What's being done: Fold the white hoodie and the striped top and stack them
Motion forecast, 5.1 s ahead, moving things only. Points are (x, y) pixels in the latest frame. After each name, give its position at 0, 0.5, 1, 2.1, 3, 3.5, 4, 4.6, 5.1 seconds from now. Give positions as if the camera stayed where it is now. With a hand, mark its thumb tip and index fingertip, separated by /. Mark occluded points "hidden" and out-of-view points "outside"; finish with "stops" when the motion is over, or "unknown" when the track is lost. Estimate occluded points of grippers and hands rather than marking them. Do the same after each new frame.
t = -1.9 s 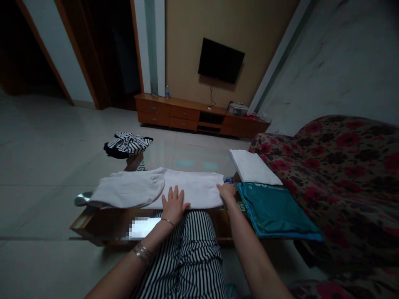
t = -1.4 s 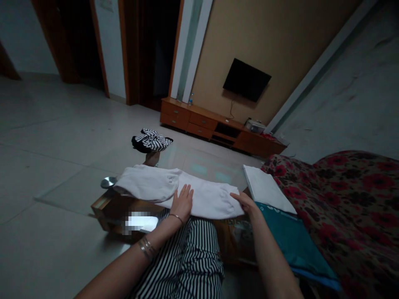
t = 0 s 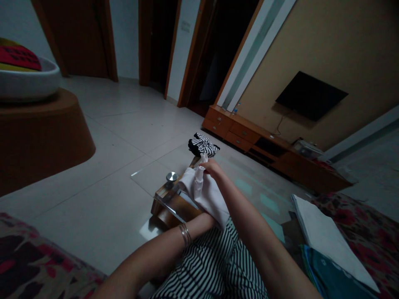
white garment: (204, 189) (211, 188) (221, 190) (229, 203) (250, 224) (277, 208) (292, 199) (302, 202) (300, 200)
right hand: (198, 165)/(200, 163) (187, 187)/(184, 181) (219, 187)/(218, 181) (238, 200)/(239, 200) (255, 206)/(255, 208) unknown

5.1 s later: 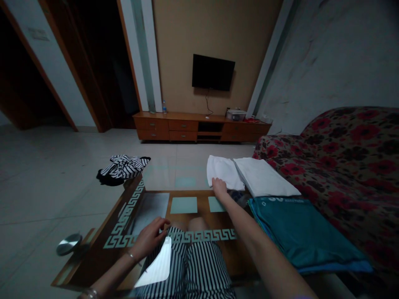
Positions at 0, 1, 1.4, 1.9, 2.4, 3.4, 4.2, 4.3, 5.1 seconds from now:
white garment: (225, 173) (226, 186) stops
black-and-white striped top: (122, 169) (120, 179) (165, 266) (167, 284) (138, 267) outside (170, 225) (177, 238) (158, 205)
left hand: (167, 231)/(170, 227) (147, 200)/(142, 199) outside outside unknown
right hand: (217, 182)/(214, 181) (217, 201)/(213, 199) (206, 226)/(203, 221) outside/(230, 287) (262, 204)/(261, 190) (176, 262)/(173, 253) (345, 112)/(319, 113) unknown

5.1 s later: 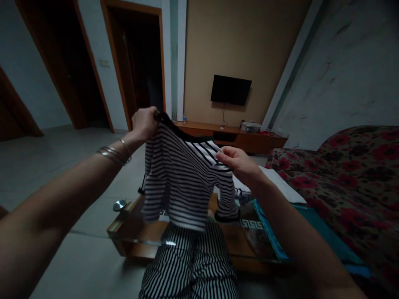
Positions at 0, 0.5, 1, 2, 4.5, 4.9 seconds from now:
black-and-white striped top: (184, 181) (178, 181) (170, 192) (185, 233) (200, 215) (201, 216)
left hand: (159, 119)/(158, 118) (199, 183)/(204, 178) (155, 238)/(156, 232) (150, 230)/(151, 228) (122, 167)/(110, 157) (139, 151)/(132, 154)
right hand: (217, 153)/(219, 158) (160, 234)/(155, 232) (203, 210)/(199, 208) (216, 226)/(214, 221) unknown

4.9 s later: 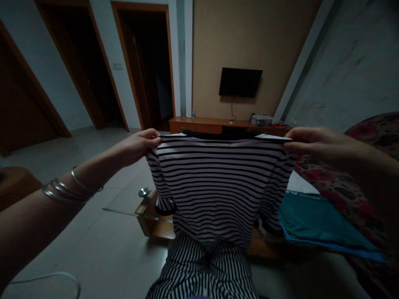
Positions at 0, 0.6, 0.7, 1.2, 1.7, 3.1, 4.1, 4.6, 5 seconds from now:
black-and-white striped top: (217, 188) (205, 186) (203, 170) (196, 135) (189, 181) (189, 197) (192, 192) (191, 194) (194, 191)
left hand: (167, 139)/(160, 142) (159, 119)/(158, 120) (162, 112)/(162, 114) (155, 127)/(154, 124) (154, 202)/(154, 201) (175, 163)/(176, 159) (178, 159)/(176, 159) (179, 159)/(177, 159) (180, 157)/(178, 153)
right hand: (280, 149)/(282, 151) (244, 121)/(248, 124) (242, 118)/(246, 119) (232, 135)/(231, 135) (219, 210)/(214, 210) (220, 169)/(220, 167) (219, 165)/(220, 166) (221, 164)/(222, 165) (220, 160)/(217, 160)

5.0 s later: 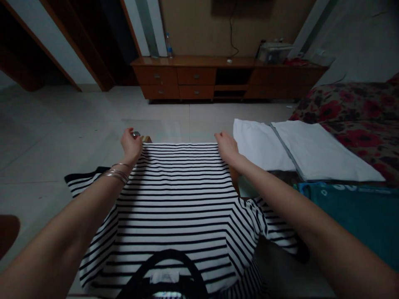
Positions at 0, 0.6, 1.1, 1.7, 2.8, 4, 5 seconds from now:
black-and-white striped top: (178, 203) (175, 210) (178, 197) (176, 210) (146, 256) (176, 162) (157, 217)
left hand: (142, 139)/(138, 131) (133, 173)/(125, 163) (149, 157)/(147, 149) (125, 254)/(125, 231) (75, 237)/(91, 220) (155, 149)/(156, 144) (82, 262)/(93, 242)
right hand: (220, 142)/(215, 139) (208, 161)/(209, 155) (211, 150)/(213, 145) (237, 223)/(232, 210) outside/(186, 289) (214, 170)/(212, 162) (240, 245)/(239, 242)

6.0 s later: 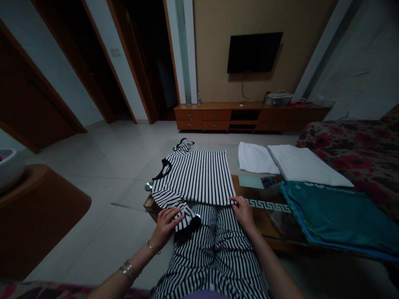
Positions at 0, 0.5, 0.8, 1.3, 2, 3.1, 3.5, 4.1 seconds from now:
left hand: (174, 221)/(183, 217) (158, 242)/(157, 225) (169, 236)/(165, 221) (167, 231)/(164, 222) (151, 242)/(152, 237) (161, 259)/(169, 250) (146, 209)/(155, 204) (155, 198)/(159, 198)
right hand: (235, 205)/(229, 200) (215, 215)/(210, 211) (181, 243)/(174, 236) (172, 241)/(168, 228) (197, 221)/(189, 216) (210, 229)/(199, 224) (245, 209)/(236, 204) (237, 204)/(234, 206)

